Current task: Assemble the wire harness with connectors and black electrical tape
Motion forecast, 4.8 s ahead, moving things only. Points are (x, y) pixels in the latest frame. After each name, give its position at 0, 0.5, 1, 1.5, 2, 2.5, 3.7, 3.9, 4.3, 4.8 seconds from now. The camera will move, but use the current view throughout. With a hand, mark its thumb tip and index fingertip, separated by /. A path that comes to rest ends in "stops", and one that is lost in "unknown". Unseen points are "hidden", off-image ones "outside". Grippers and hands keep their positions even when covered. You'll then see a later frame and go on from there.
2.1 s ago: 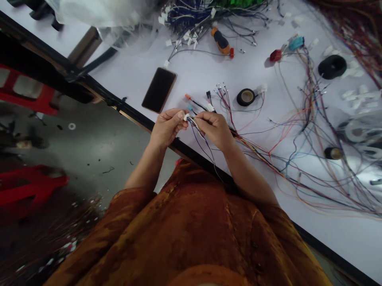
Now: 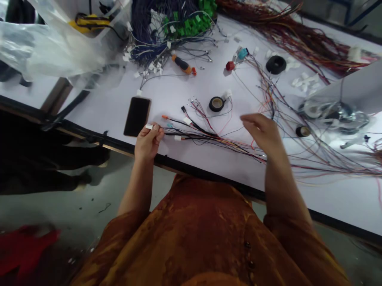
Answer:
multicolored wire harness with connectors: (222, 141) (218, 139) (214, 140) (221, 144) (217, 140) (219, 141) (223, 142) (224, 143) (226, 144) (231, 146)
black electrical tape roll: (217, 104) (187, 101) (167, 118) (174, 123) (167, 131) (171, 118) (182, 126) (187, 128) (192, 125) (189, 141)
left hand: (160, 123)/(155, 125) (160, 123)/(154, 124) (159, 125)/(154, 125) (156, 121)/(150, 122) (157, 120)/(151, 121) (160, 123)/(153, 123) (173, 126)/(173, 132) (173, 129)/(175, 133) (175, 130)/(175, 137) (177, 144)/(178, 147)
right hand: (244, 123)/(239, 117) (187, 99)/(187, 92) (162, 115)/(163, 106) (169, 131)/(170, 115) (163, 141)/(160, 127) (172, 117)/(171, 115) (179, 138)/(181, 129) (187, 125)/(185, 120) (190, 126)/(192, 120) (196, 137)/(195, 134)

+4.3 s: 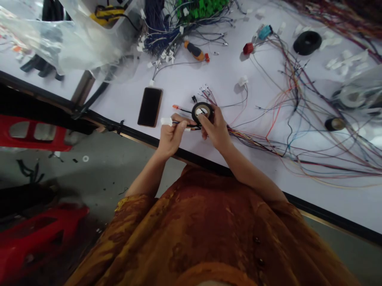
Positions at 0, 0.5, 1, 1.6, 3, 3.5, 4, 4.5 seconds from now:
multicolored wire harness with connectors: (238, 133) (243, 136) (234, 132) (252, 144) (240, 140) (248, 140) (257, 142) (239, 135)
black electrical tape roll: (202, 113) (198, 131) (205, 124) (205, 124) (205, 124) (205, 124) (206, 111) (201, 119)
left hand: (184, 117)/(185, 125) (186, 133)/(188, 137) (188, 145)/(189, 146) (197, 116)/(200, 115) (200, 115)/(200, 120) (199, 120)/(198, 123) (195, 120)/(195, 122) (198, 116)/(198, 120)
right hand: (200, 115)/(203, 109) (206, 127)/(206, 124) (196, 123)/(197, 122) (211, 117)/(212, 119) (198, 110)/(198, 111) (202, 108)/(204, 109) (205, 103)/(204, 103) (202, 135)/(200, 134)

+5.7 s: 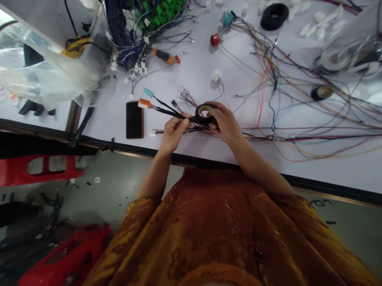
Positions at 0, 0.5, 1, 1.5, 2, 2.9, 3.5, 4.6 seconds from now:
multicolored wire harness with connectors: (244, 135) (247, 135) (249, 134) (255, 137) (249, 135) (255, 135) stops
black electrical tape roll: (205, 114) (200, 120) (202, 116) (218, 126) (209, 124) (217, 117) (209, 119) (215, 116)
left hand: (189, 120)/(189, 118) (197, 130)/(196, 129) (199, 128)/(200, 125) (194, 118)/(192, 121) (200, 121)/(196, 120) (204, 123)/(202, 121) (211, 128)/(211, 126) (209, 132)/(210, 133)
right hand: (208, 110)/(205, 106) (198, 110)/(201, 109) (205, 117)/(207, 113) (222, 128)/(219, 115) (211, 134)/(205, 127) (218, 113)/(215, 109) (215, 124)/(214, 120) (215, 110)/(213, 109)

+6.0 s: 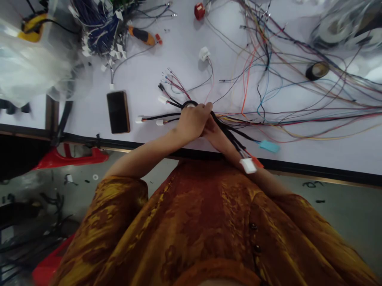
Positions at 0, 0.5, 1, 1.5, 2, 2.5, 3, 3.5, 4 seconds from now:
multicolored wire harness with connectors: (233, 121) (238, 121) (247, 122) (227, 117) (225, 119) (225, 117) (225, 122) (236, 128) (239, 128)
black electrical tape roll: (190, 106) (199, 104) (211, 117) (221, 133) (231, 149) stops
left hand: (203, 116)/(207, 113) (198, 117)/(198, 119) (198, 111)/(195, 113) (200, 110)/(194, 113) (203, 114)/(198, 117) (174, 137)/(174, 142) (185, 125)/(191, 121) (212, 122)/(215, 117) (252, 103)/(256, 98)
right hand: (197, 125)/(193, 116) (198, 113)/(198, 108) (203, 123)/(201, 112) (194, 142)/(193, 145) (220, 126)/(221, 121) (225, 117)/(223, 117) (239, 122)/(235, 122) (280, 115)/(275, 114) (265, 104)/(259, 103)

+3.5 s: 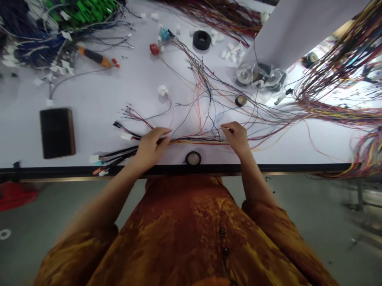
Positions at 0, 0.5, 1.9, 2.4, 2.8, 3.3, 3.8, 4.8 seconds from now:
left hand: (171, 136)/(174, 132) (204, 119)/(206, 116) (191, 128)/(192, 129) (191, 131)/(194, 131) (199, 90)/(198, 89) (198, 61)/(196, 55) (201, 43)/(196, 41) (200, 78)/(201, 79)
right hand: (223, 128)/(221, 127) (213, 120)/(209, 119) (224, 119)/(226, 111) (193, 110)/(197, 105) (199, 100)/(198, 96) (195, 110)/(192, 104) (196, 109)/(191, 102) (203, 109)/(200, 107)

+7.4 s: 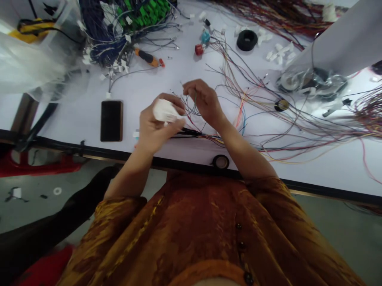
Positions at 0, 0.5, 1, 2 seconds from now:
multicolored wire harness with connectors: (216, 140) (213, 137) (225, 142) (224, 137)
right hand: (188, 90)/(183, 96) (224, 148)/(224, 150) (192, 127)/(193, 127) (193, 131)/(191, 133)

